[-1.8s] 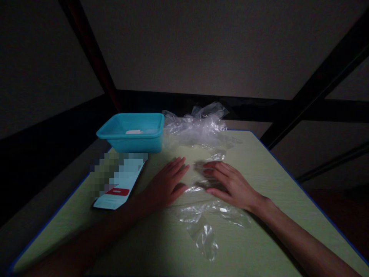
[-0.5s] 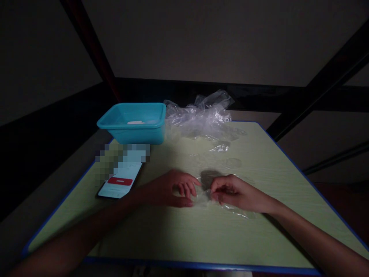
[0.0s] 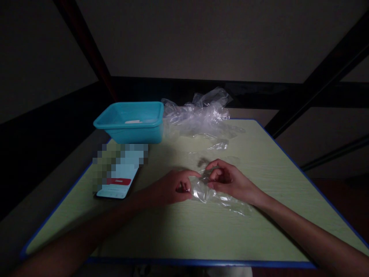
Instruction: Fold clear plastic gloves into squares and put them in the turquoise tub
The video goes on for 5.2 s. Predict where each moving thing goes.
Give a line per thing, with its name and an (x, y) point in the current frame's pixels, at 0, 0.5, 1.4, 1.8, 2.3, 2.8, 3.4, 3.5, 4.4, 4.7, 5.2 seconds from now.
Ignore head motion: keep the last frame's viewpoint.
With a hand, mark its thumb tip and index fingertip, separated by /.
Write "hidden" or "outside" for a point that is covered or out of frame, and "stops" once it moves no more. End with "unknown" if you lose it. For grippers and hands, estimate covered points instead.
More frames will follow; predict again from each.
left hand: (191, 196)/(201, 180) (192, 193)/(198, 176) (180, 195)/(192, 175) (168, 197)/(183, 178) (175, 179)/(179, 174) (187, 196)/(192, 169) (192, 196)/(199, 173) (193, 198)/(203, 177) (203, 237)/(212, 193) (202, 239)/(214, 196) (203, 245)/(216, 199)
right hand: (207, 186)/(207, 172) (206, 175)/(207, 167) (204, 223)/(188, 203) (208, 222)/(194, 203) (202, 214)/(188, 197) (203, 210)/(188, 184) (221, 163)/(215, 156) (219, 166)/(211, 160) (208, 180)/(199, 166) stops

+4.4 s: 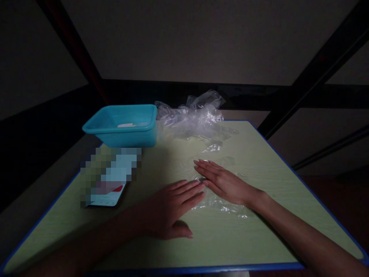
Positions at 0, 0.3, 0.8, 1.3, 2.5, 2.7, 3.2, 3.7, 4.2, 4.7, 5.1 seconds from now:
left hand: (197, 243)/(206, 197) (196, 245)/(208, 199) (197, 251)/(210, 203) (196, 255)/(210, 206) (183, 187)/(187, 174) (183, 188)/(187, 175) (183, 188)/(186, 175) (184, 188)/(187, 174) (183, 183)/(187, 170) (194, 180)/(196, 170) (194, 180)/(196, 169)
right hand: (202, 183)/(193, 169) (202, 182)/(193, 169) (201, 185)/(193, 169) (203, 182)/(193, 168) (207, 155)/(204, 147) (208, 155)/(204, 150) (210, 157)/(210, 155) (210, 149)/(209, 141) (213, 156)/(213, 154) (216, 165)/(213, 166) (216, 166)/(212, 166)

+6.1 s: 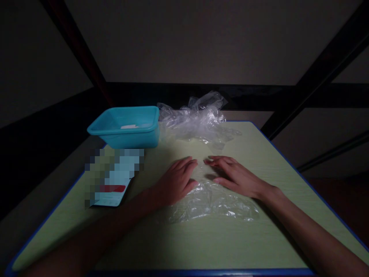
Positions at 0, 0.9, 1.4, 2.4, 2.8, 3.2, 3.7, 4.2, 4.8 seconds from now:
left hand: (195, 181)/(199, 165) (196, 181)/(199, 164) (190, 176)/(193, 162) (191, 176)/(195, 162) (191, 176)/(196, 162) (199, 173)/(203, 154) (201, 178)/(207, 159) (195, 178)/(200, 158) (195, 178)/(200, 158)
right hand: (213, 183)/(207, 166) (210, 184)/(205, 164) (213, 182)/(207, 164) (213, 183)/(207, 164) (215, 182)/(207, 165) (216, 183)/(209, 165) (216, 182)/(210, 165) (213, 184)/(203, 159) (209, 185)/(200, 160)

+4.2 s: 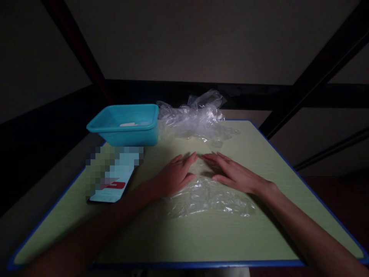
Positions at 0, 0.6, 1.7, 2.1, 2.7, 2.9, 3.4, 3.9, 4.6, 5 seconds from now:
clear plastic glove: (204, 186) (203, 187) (202, 187) (198, 188) (196, 189) (196, 191) (201, 194) (208, 194) (206, 194) (203, 191)
left hand: (194, 175)/(199, 156) (194, 175)/(199, 156) (190, 177)/(195, 160) (186, 172)/(191, 157) (174, 171)/(179, 154) (174, 175)/(177, 156) (185, 200)/(185, 162) outside/(209, 207) (188, 178)/(196, 167) (181, 168)/(186, 163)
right hand: (212, 181)/(202, 157) (208, 182)/(200, 158) (224, 168)/(216, 161) (228, 162)/(225, 163) (229, 162)/(230, 170) (226, 165)/(224, 168) (219, 166)/(214, 155) (218, 167)/(209, 157) (215, 164)/(208, 154) (216, 164)/(209, 155)

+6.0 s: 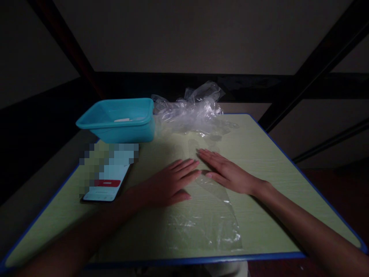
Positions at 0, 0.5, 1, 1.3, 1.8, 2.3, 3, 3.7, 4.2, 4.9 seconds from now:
left hand: (192, 200)/(200, 174) (189, 193)/(196, 181) (188, 191)/(194, 180) (189, 193)/(195, 180) (190, 197)/(199, 177) (190, 196)/(200, 177) (188, 188)/(198, 178) (188, 188)/(199, 177) (188, 187)/(199, 177) (187, 192)/(198, 177)
right hand: (205, 176)/(196, 155) (203, 172)/(196, 152) (206, 177)/(198, 154) (211, 179)/(202, 152) (217, 184)/(205, 151) (218, 185)/(205, 152) (217, 186)/(206, 152) (218, 211)/(199, 186) (219, 209)/(200, 191) (238, 263)/(212, 203)

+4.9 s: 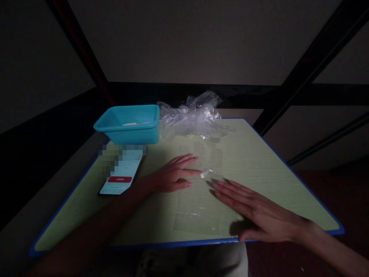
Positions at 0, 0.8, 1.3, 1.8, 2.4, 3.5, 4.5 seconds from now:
clear plastic glove: (203, 186) (204, 190) (206, 191) (204, 192) (204, 194) (204, 194) (205, 181)
left hand: (192, 186)/(201, 174) (194, 187)/(200, 169) (187, 214)/(197, 186) (184, 203)/(197, 192) (185, 206)/(198, 197) (191, 205)/(204, 189) (197, 179)/(200, 184)
right hand: (237, 243)/(215, 193) (232, 238)/(212, 216) (239, 215)/(218, 204) (230, 218)/(214, 199) (221, 202)/(205, 192) (219, 205)/(204, 194) (224, 175)/(220, 185)

